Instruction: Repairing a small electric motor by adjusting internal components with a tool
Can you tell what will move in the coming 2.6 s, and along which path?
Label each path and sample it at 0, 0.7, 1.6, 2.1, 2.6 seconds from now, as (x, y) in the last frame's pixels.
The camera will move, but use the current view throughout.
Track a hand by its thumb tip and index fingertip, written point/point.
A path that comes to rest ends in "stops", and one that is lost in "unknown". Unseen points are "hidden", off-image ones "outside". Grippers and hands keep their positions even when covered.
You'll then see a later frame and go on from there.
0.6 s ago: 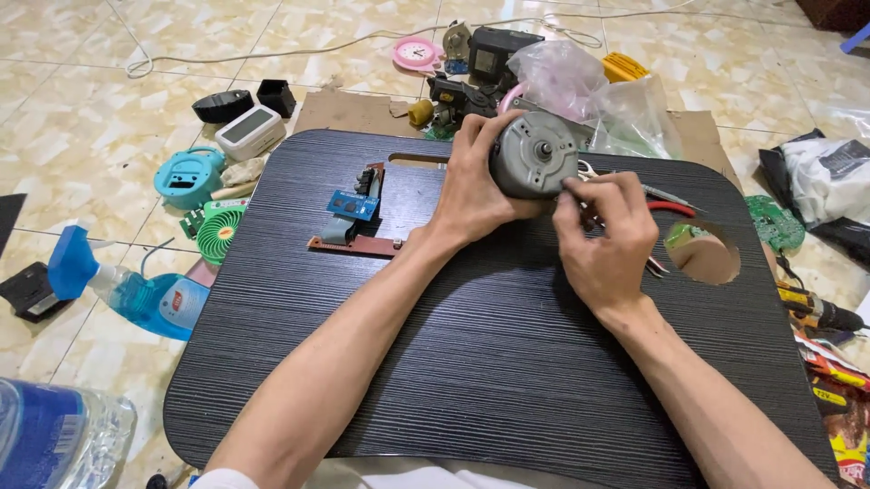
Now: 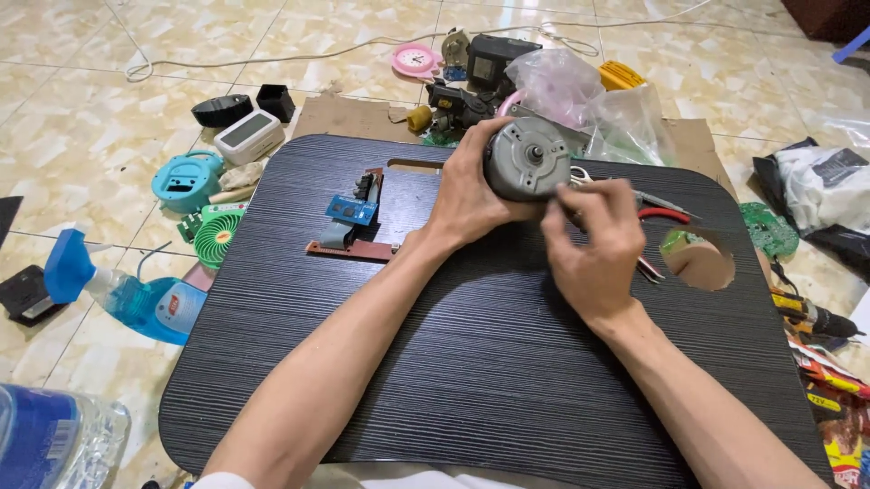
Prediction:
left hand: (544, 205)/(518, 120) (546, 206)/(522, 119) (546, 211)/(533, 109) (535, 200)/(515, 106) (525, 202)/(527, 100)
right hand: (554, 198)/(553, 192) (565, 195)/(559, 182) (584, 192)/(578, 186) (573, 191)/(569, 185) (581, 180)/(569, 169)

